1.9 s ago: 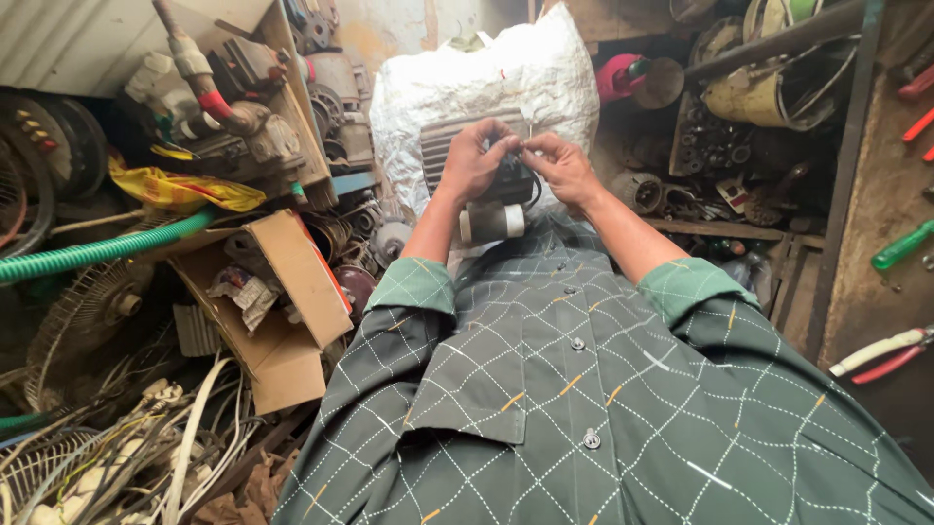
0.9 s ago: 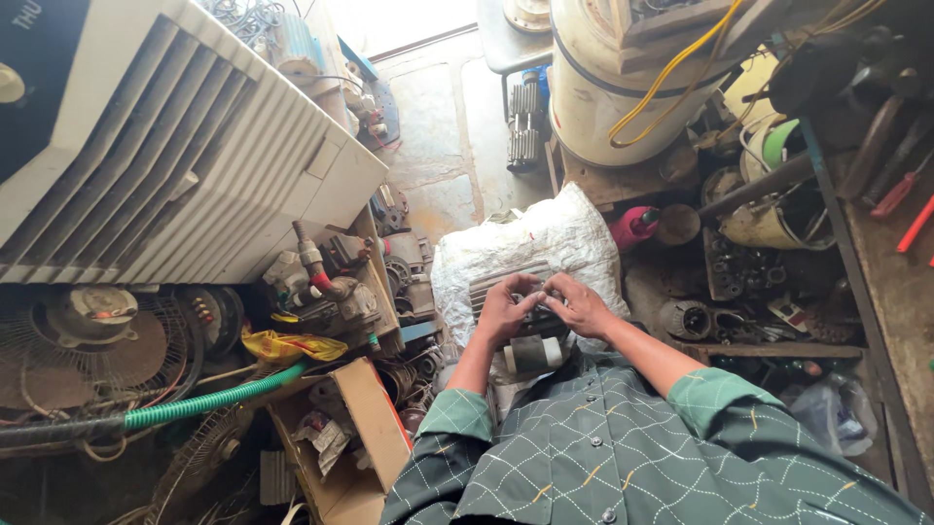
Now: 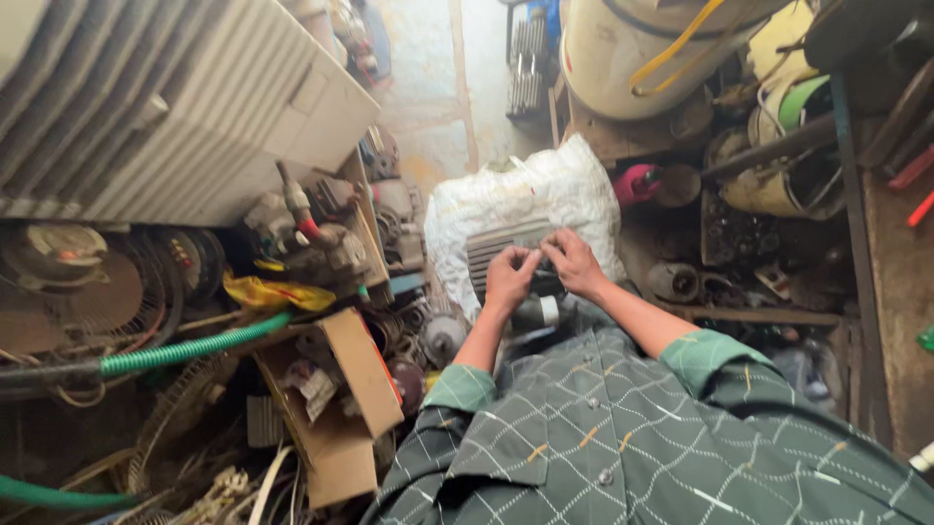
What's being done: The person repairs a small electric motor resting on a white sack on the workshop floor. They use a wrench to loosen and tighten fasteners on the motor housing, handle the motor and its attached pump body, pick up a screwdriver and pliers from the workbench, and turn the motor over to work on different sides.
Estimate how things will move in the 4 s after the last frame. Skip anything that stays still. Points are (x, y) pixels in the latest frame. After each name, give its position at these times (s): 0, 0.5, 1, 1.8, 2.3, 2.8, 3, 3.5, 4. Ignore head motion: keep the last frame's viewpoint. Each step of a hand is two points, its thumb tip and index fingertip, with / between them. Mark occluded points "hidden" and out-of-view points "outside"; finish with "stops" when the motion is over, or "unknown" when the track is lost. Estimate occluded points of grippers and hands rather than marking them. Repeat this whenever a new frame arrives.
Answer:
left hand: (536, 253)/(533, 255) (530, 256)/(529, 254) (535, 258)/(527, 255) (524, 255)/(520, 252) (532, 258)/(528, 260) (541, 265)/(540, 269) (529, 254)/(529, 255) (506, 278)/(510, 278) (482, 274)/(486, 275)
right hand: (546, 247)/(548, 248) (547, 263)/(543, 257) (541, 254)/(543, 247) (541, 248)/(542, 253) (541, 246)/(541, 249) (543, 256)/(542, 254) (544, 255)/(544, 252) (558, 239)/(556, 238) (575, 232)/(576, 237)

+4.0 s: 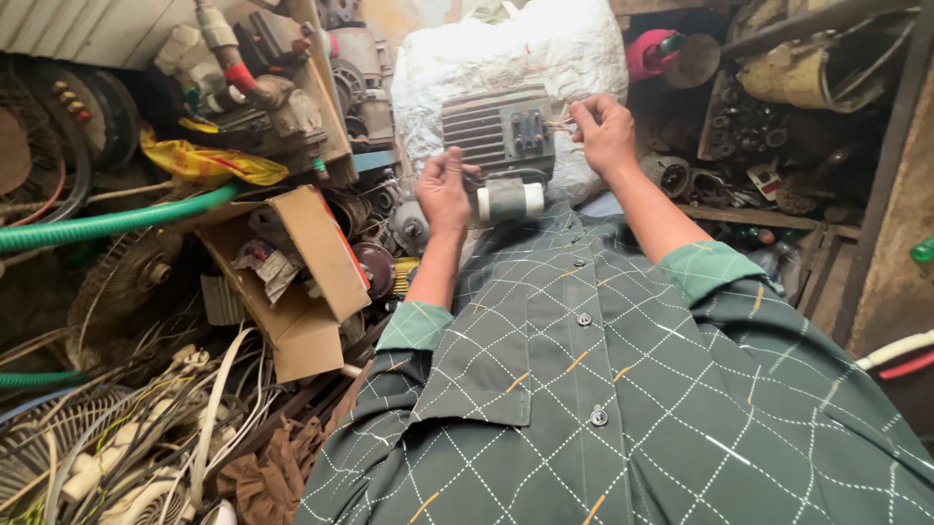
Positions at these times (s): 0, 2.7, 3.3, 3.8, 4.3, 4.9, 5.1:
grey finned electric motor with capacitor: (498, 136) (496, 85) (496, 92) (496, 149) (506, 141) stops
round beige flanged motor unit: hidden outside outside (726, 145) (877, 222) outside outside
left hand: (456, 151)/(461, 153) (490, 139)/(455, 136) (488, 98)/(453, 97) (467, 105)/(424, 105) (458, 93)/(417, 95) stops
right hand: (570, 106)/(569, 113) outside outside (749, 226)/(730, 179) (826, 262)/(819, 242) (917, 227)/(894, 210) (885, 247)/(841, 253)

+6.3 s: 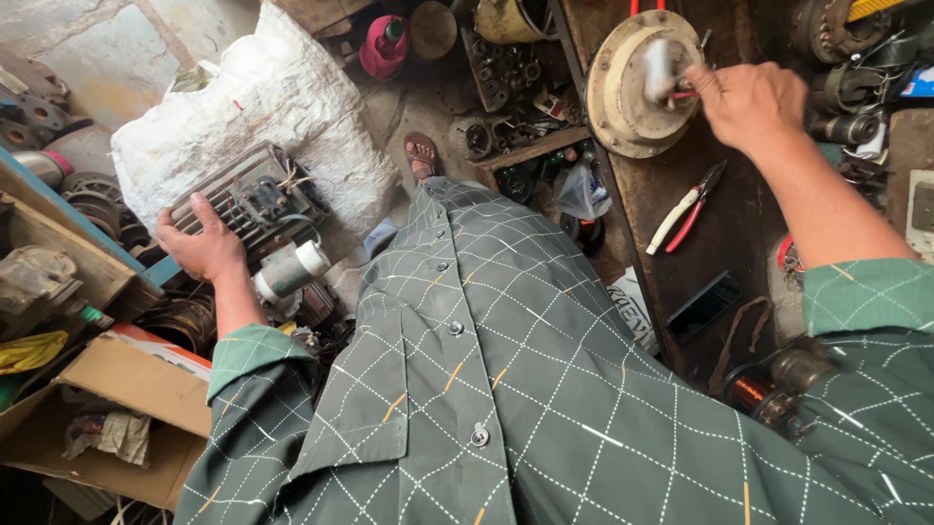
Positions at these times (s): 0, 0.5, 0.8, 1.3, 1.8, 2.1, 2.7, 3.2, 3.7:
grey finned electric motor with capacitor: (245, 209) (258, 201) (271, 194) (288, 182) (287, 186) (297, 192) (279, 192) (277, 201) (267, 187)
left hand: (193, 189)/(159, 203) (204, 181)/(169, 198) (215, 178)/(166, 193) (290, 194)/(256, 172) (271, 194)/(226, 171) (292, 188)/(271, 161) (285, 218)/(256, 194) (283, 207)/(243, 182) (274, 212)/(253, 196)
right hand: (694, 74)/(715, 95) (734, 55)/(751, 67) (734, 67)/(736, 72) (471, 140)/(482, 135) (366, 149)/(358, 139) (355, 170)/(355, 167) (375, 183)/(388, 185) (507, 221)/(513, 219) (651, 137)/(660, 137)

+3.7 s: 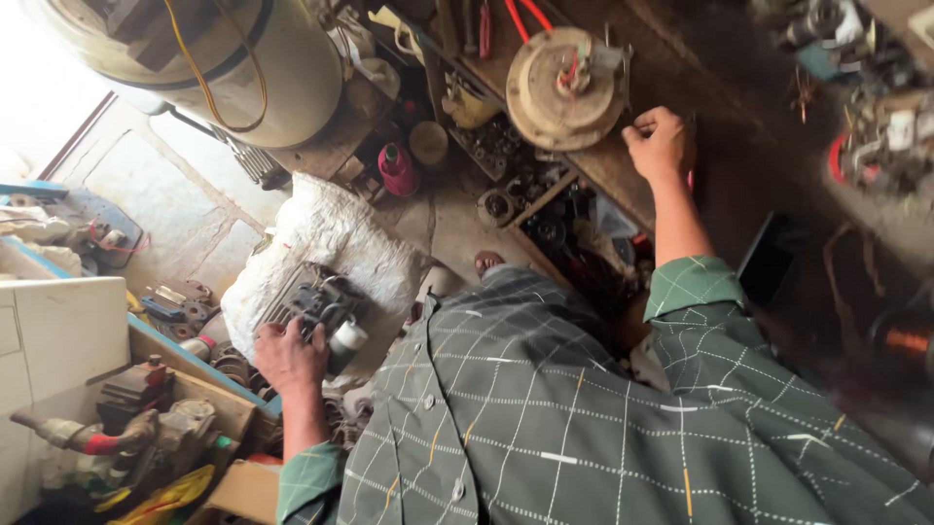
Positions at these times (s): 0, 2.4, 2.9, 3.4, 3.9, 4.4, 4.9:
grey finned electric motor with capacitor: (311, 309) (321, 293) (324, 291) (316, 296) stops
left hand: (321, 328)/(303, 321) (345, 285)/(309, 261) (348, 282)/(308, 263) (339, 268)/(305, 251) (339, 275)/(310, 266) stops
right hand: (625, 130)/(635, 126) (317, 225)/(310, 215) unknown

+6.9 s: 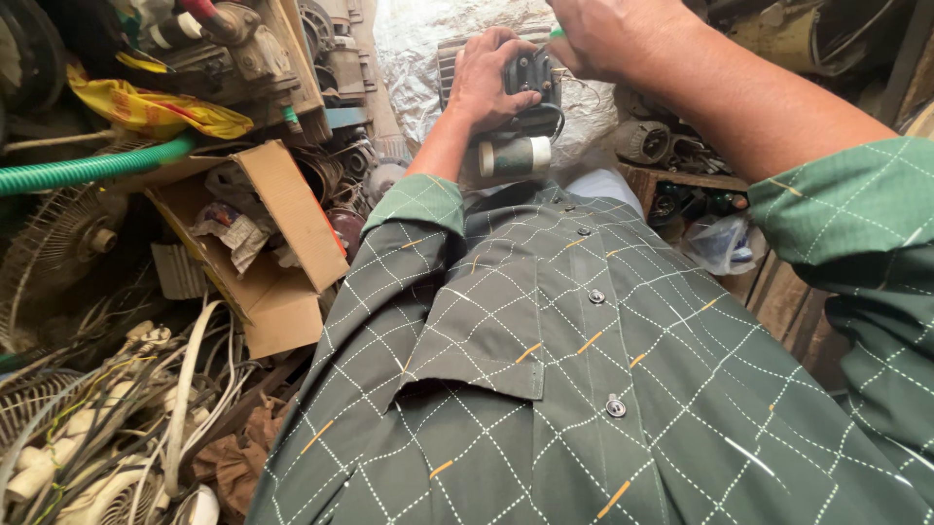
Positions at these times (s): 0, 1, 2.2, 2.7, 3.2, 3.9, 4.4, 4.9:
green-handled screwdriver: (558, 32) hidden (617, 102) (589, 108) (566, 100) (531, 90) hidden hidden
left hand: (535, 101)/(531, 50) (529, 63)/(514, 43) (482, 45)/(484, 36) (446, 78)/(488, 55) (411, 65)/(481, 43) (523, 108)/(516, 45) (515, 98)/(512, 50) (514, 98)/(513, 55)
right hand: (563, 42)/(563, 17) (550, 32)/(537, 10) (620, 112)/(636, 93) (594, 116)/(607, 106) (543, 39)/(532, 62) (535, 87)/(535, 72) (528, 87)/(530, 73) (523, 82)/(528, 67)

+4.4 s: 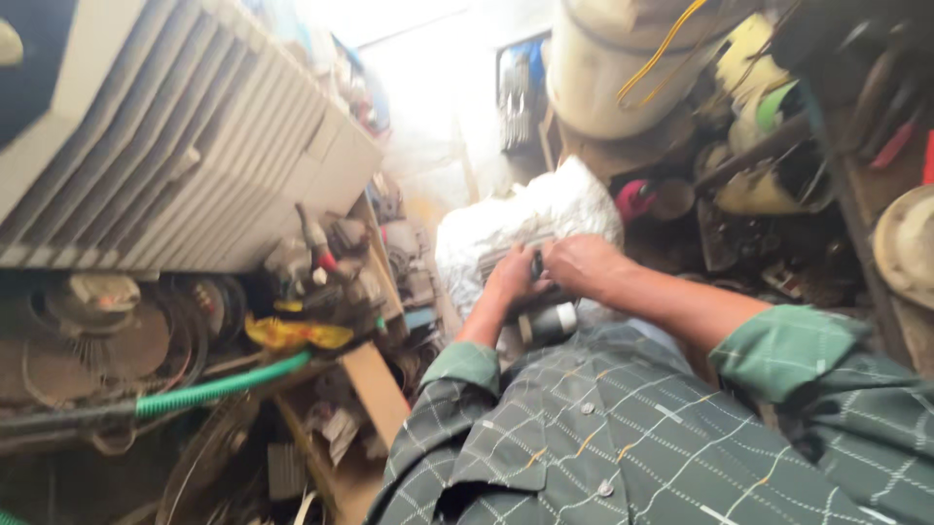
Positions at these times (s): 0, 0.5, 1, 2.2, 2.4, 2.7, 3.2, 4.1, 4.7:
green-handled screwdriver: hidden hidden hidden hidden hidden hidden (571, 262) (624, 243) (655, 326)
small dark terminal block: (545, 268) (545, 268) (545, 268) (545, 268) (545, 268) (545, 268) (545, 264) (569, 254) (624, 300)
left hand: (550, 282)/(540, 250) (549, 282)/(542, 253) (549, 284)/(546, 255) (553, 286)/(537, 258) (553, 286)/(537, 258) (554, 287)/(537, 259) (554, 281)/(537, 252) (531, 259)/(558, 237) (566, 268)/(596, 278)
right hand: (554, 273)/(554, 263) (549, 271)/(550, 261) (549, 270)/(549, 263) (565, 277)/(563, 266) (564, 272)/(567, 265) (562, 275)/(565, 263) (576, 269)/(593, 255) (583, 271)/(590, 252) (626, 321)/(638, 312)

